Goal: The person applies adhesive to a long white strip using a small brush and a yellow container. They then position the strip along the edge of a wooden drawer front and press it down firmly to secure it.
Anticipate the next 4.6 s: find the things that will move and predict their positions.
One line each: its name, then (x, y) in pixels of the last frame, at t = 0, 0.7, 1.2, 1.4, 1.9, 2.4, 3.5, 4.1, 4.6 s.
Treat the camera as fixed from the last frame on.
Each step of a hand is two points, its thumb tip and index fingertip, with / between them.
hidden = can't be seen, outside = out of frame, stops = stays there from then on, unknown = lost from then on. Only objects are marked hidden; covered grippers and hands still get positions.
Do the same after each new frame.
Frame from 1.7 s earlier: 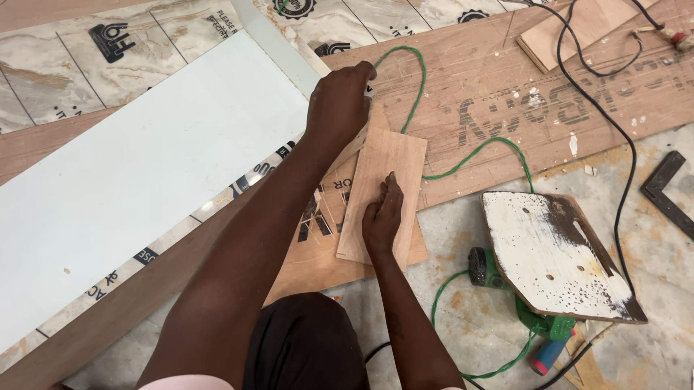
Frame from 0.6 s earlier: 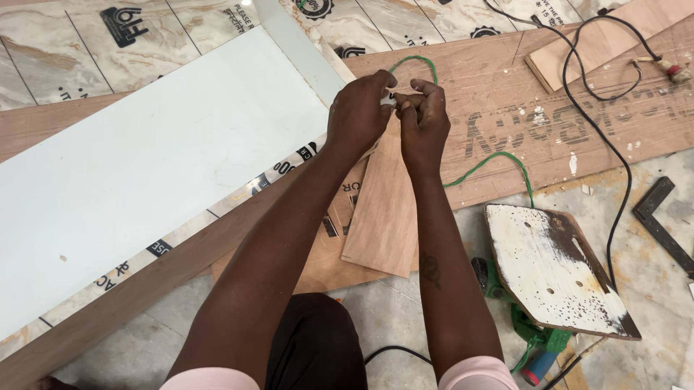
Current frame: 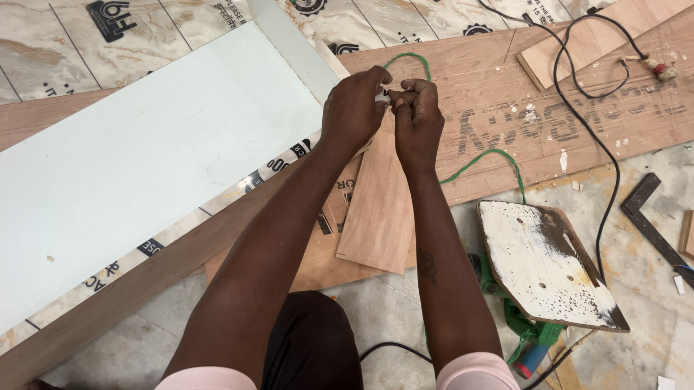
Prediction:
long white marbled edge strip with black print: (151, 247) (154, 245) (151, 242) (154, 244) (158, 246) (157, 245) (168, 238) (177, 237) (180, 238)
left hand: (383, 104)/(386, 78) (381, 107)/(389, 72) (382, 106)/(390, 72) (381, 106)/(384, 71) (385, 107)/(389, 73) (383, 107)/(389, 73) (383, 106)/(378, 73) (363, 119)/(360, 89) (356, 126)/(347, 92)
right hand: (402, 98)/(405, 84) (406, 105)/(408, 76) (401, 107)/(402, 91) (403, 108)/(413, 82) (402, 109)/(411, 76) (412, 111)/(419, 79) (392, 86)/(409, 74) stops

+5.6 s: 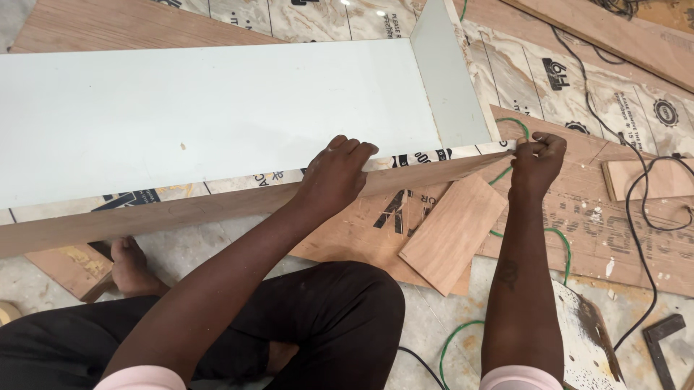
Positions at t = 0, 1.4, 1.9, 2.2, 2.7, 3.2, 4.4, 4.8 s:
long white marbled edge strip with black print: (136, 198) (143, 196) (156, 192) (161, 190) (160, 188) (162, 191) (196, 185) (195, 181)
left hand: (357, 173)/(370, 150) (356, 177)/(373, 151) (334, 174)/(339, 163) (336, 177)/(339, 163) (337, 179)/(339, 165) (338, 173)/(341, 160) (231, 193)/(224, 174) (212, 194)/(201, 173)
right hand: (521, 140)/(536, 136) (443, 171)/(438, 152) (383, 189)/(372, 166) (461, 178)/(459, 153) (473, 185)/(470, 153) (368, 194)/(356, 172) (268, 206)/(252, 189) (377, 184)/(369, 161)

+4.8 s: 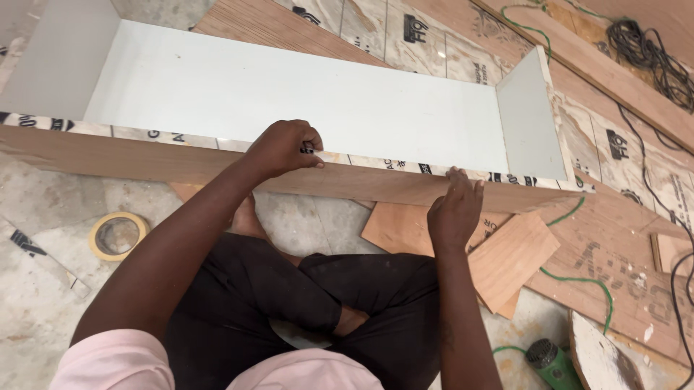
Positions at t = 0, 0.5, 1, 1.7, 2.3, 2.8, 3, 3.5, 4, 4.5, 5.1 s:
long white marbled edge strip with black print: (309, 155) (308, 158) (320, 164) (327, 158) (338, 151) (337, 145) (330, 143) (340, 143) (334, 157) (337, 158) (345, 162)
left hand: (319, 169)/(314, 151) (298, 170)/(292, 152) (294, 169)/(288, 147) (252, 154)/(251, 122) (211, 139)/(215, 112) (218, 136)/(221, 112) (215, 136)/(217, 111) (214, 131)/(223, 107) (211, 137)/(216, 114) (211, 139)/(218, 115) (147, 125)/(150, 98)
right hand: (453, 194)/(453, 172) (381, 191)/(378, 164) (408, 191)/(403, 167) (279, 174)/(265, 151) (353, 176)/(342, 158) (358, 169)/(346, 152) (352, 167)/(340, 150) (348, 169)/(330, 149) (259, 153)/(237, 134) (249, 151)/(227, 133) (267, 155)/(241, 137)

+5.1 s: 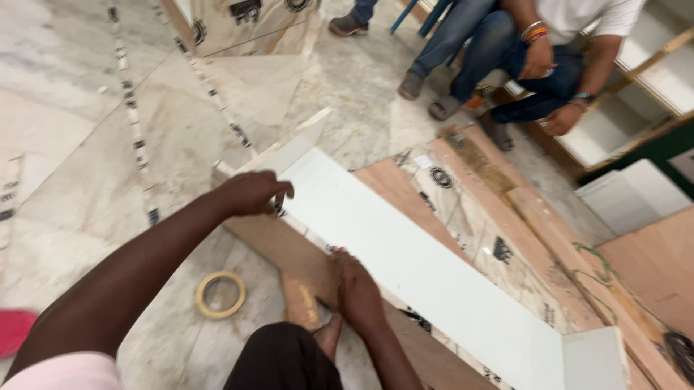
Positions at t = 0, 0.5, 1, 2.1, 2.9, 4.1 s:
long white marbled edge strip with black print: (414, 317) (423, 322) (424, 323) (429, 321) hidden (429, 321)
left hand: (275, 213)/(289, 196) (257, 197)/(269, 184) (214, 181)/(236, 151) (245, 213)/(227, 200) (254, 214)/(228, 200) (267, 216)/(232, 196)
right hand: (350, 278)/(337, 254) (363, 287)/(346, 263) (365, 286)/(349, 260) (367, 283)/(351, 256) unknown

